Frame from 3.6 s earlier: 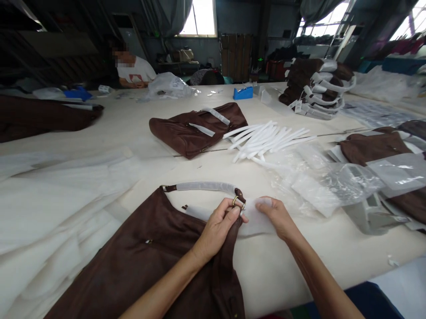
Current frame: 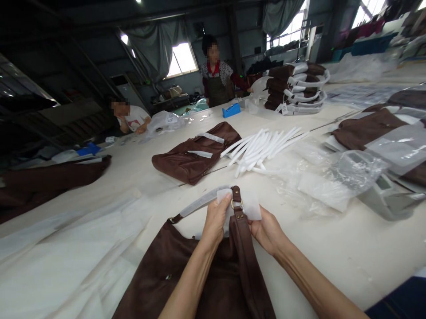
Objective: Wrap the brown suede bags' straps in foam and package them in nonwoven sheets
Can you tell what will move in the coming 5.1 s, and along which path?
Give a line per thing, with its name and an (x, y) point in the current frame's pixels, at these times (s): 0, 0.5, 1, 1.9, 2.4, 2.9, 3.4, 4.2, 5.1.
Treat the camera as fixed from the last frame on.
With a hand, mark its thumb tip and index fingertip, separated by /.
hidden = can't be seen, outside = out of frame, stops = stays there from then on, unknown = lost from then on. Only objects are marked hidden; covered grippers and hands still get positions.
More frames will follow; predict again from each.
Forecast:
brown suede handbag: (194, 275) (198, 269) (189, 284) (186, 290) (184, 293) (181, 296) (183, 287) (192, 275) (180, 302)
small white foam sheet: (241, 205) (237, 201) (237, 200) (228, 207) (231, 205) (230, 206) (228, 206) (229, 206) (230, 213)
left hand: (233, 193)/(236, 197) (228, 190)/(233, 191) (238, 196)/(234, 195) (231, 202)/(234, 208) (229, 199)/(232, 206) (229, 200)/(232, 206) (223, 203)/(231, 204) (231, 208)/(233, 205) (227, 205)/(235, 211)
right hand: (248, 202)/(239, 202) (247, 198)/(240, 199) (254, 196)/(246, 198) (234, 198)/(240, 212) (234, 211)/(237, 214) (228, 215)/(233, 214) (232, 211)/(236, 210) (230, 210)/(237, 212) (234, 209)/(241, 210)

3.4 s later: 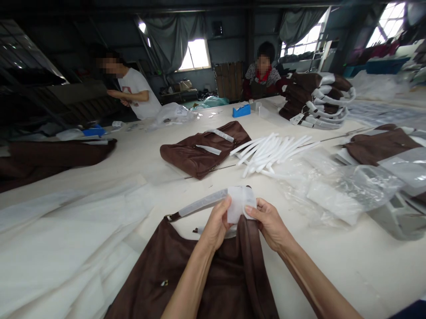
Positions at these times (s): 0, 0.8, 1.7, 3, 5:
brown suede handbag: (193, 279) (202, 268) (188, 294) (177, 296) hidden
small white foam sheet: (241, 203) (241, 203) (242, 210) (236, 214) hidden
left hand: (238, 199)/(242, 202) (244, 206)/(244, 203) (241, 201)/(246, 209) (241, 212)/(241, 218) unknown
right hand: (247, 208)/(248, 208) (243, 207)/(248, 210) (248, 206)/(254, 208) (219, 285)/(224, 278) (417, 194)/(421, 205)

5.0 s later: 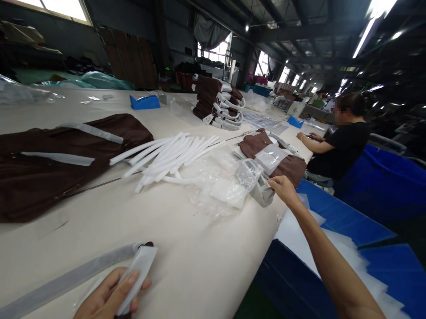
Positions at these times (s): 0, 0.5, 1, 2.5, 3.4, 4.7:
small white foam sheet: hidden hidden (136, 272) (118, 292) (106, 293) (133, 240)
right hand: (268, 181)/(270, 187) (271, 179)/(274, 184) (288, 200)/(286, 202) (138, 289)/(149, 293) (122, 288)/(132, 287) (143, 227)/(150, 228)

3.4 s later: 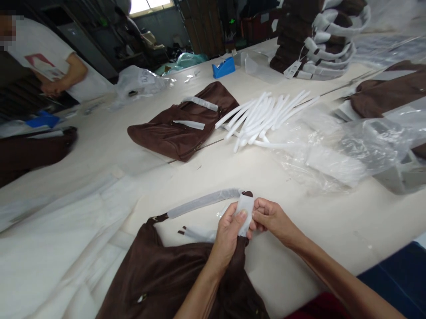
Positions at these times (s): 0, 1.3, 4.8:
brown suede handbag: (176, 284) (192, 289) (212, 295)
small white foam sheet: (245, 214) (258, 176) (269, 181)
left hand: (248, 212)/(251, 210) (194, 242)/(199, 229) (198, 221)/(200, 228)
right hand: (247, 214)/(250, 215) (250, 176)/(253, 178) unknown

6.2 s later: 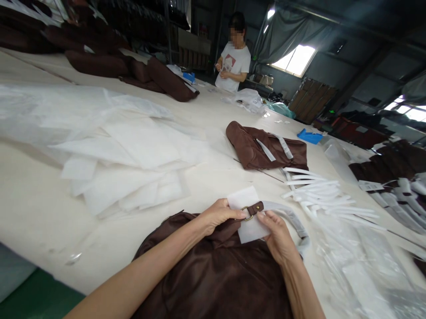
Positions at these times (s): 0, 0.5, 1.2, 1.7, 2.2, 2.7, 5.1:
brown suede handbag: (213, 275) (217, 277) (220, 273) (222, 269) (223, 271) (224, 273) hidden
small white foam sheet: (248, 215) (249, 218) (250, 218) (252, 219) (253, 218) (253, 225) hidden
left hand: (250, 217)/(248, 209) (252, 219)/(252, 214) (253, 216)/(250, 219) (258, 229)/(254, 226) (256, 225)/(251, 222) (243, 220)/(249, 221) unknown
right hand: (259, 214)/(257, 213) (263, 233)/(255, 221) (255, 219)/(256, 223) (264, 225)/(261, 202) (264, 226)/(258, 217) (264, 226)/(255, 229) outside

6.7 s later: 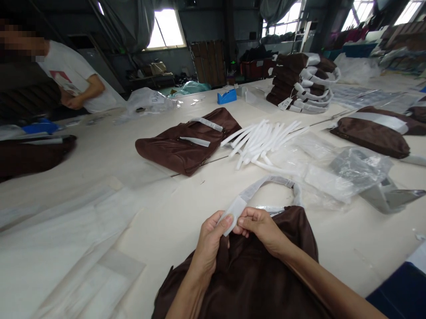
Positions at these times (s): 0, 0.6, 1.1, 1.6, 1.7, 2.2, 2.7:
brown suede handbag: (243, 275) (245, 276) (250, 271) (242, 285) (243, 288) (211, 265) (229, 264)
small white foam sheet: (232, 214) (233, 214) (243, 220) (220, 205) (209, 199) (150, 197) (150, 197)
left hand: (233, 215)/(234, 224) (234, 214)/(236, 210) (244, 218)/(241, 210) (222, 207)/(220, 211) (212, 204)/(210, 208) (139, 215)/(139, 213) (166, 303)/(166, 288)
right hand: (237, 221)/(239, 227) (234, 216)/(235, 221) (241, 202)/(243, 211) (257, 210)/(260, 216) (271, 213)/(274, 219) (321, 252)/(312, 247) (301, 252)/(287, 230)

